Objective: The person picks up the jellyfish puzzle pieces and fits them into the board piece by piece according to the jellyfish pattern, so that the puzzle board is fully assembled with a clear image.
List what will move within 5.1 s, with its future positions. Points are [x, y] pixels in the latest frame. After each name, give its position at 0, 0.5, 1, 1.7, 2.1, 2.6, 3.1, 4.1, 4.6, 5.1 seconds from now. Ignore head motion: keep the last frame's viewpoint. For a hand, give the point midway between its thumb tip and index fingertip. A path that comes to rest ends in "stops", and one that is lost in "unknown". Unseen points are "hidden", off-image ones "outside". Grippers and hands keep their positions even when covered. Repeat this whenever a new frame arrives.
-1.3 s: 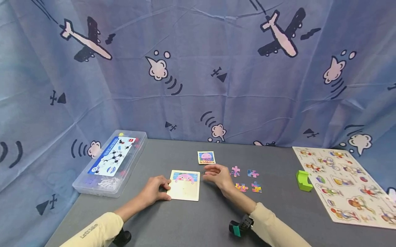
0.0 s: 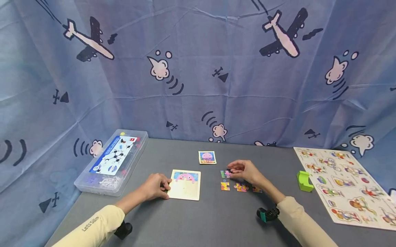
green and pink jigsaw piece: [226, 174] [225, 173] [221, 173] [216, 176] [214, 176] [208, 179] [201, 182] [187, 184] [180, 183] [177, 183]
right hand: [236, 171] [233, 172] [229, 172] [225, 176] [224, 176] [218, 178] [211, 182] [197, 183] [188, 183] [185, 183]

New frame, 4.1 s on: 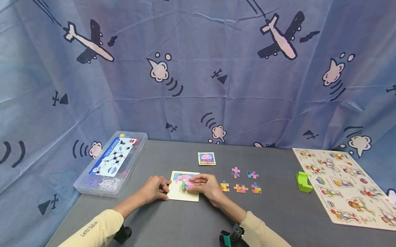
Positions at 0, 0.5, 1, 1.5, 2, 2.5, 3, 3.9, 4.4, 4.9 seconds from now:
green and pink jigsaw piece: [187, 185] [179, 184] stops
right hand: [196, 184] [187, 184] [185, 184] [185, 183] [186, 182] [185, 183] [186, 180] [217, 171] [230, 169] [242, 168]

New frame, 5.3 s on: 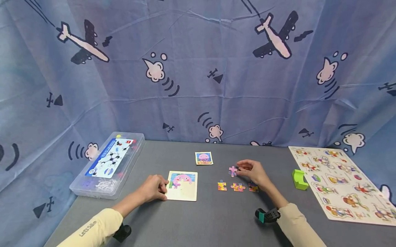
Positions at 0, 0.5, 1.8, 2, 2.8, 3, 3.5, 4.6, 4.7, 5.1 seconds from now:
pink jigsaw piece: [233, 171] [233, 170] [225, 172] [223, 172] [210, 180] [207, 180] [196, 182] [184, 183] stops
right hand: [243, 168] [242, 170] [234, 173] [232, 173] [219, 180] [217, 180] [207, 182] [195, 182] stops

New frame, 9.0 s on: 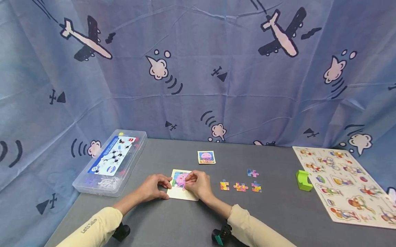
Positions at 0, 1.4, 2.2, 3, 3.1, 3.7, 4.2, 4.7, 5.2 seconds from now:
blue and pink jigsaw piece: [252, 173] [252, 173] [252, 173] [247, 171] [247, 171] [246, 170] [244, 170] stops
right hand: [193, 183] [232, 174] [264, 171] [253, 169] [253, 169] [255, 169] [252, 170] [249, 170] [252, 173]

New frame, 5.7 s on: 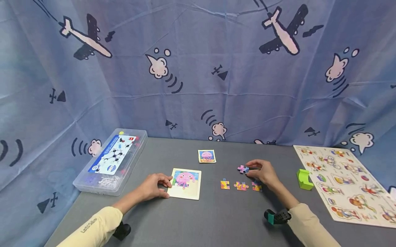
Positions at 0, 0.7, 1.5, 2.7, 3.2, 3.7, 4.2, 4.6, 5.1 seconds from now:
blue and pink jigsaw piece: [243, 169] [241, 169] [233, 173] [210, 178] [200, 180] [196, 180] [193, 182] stops
right hand: [253, 170] [251, 169] [243, 172] [220, 178] [210, 179] [207, 179] [203, 182] stops

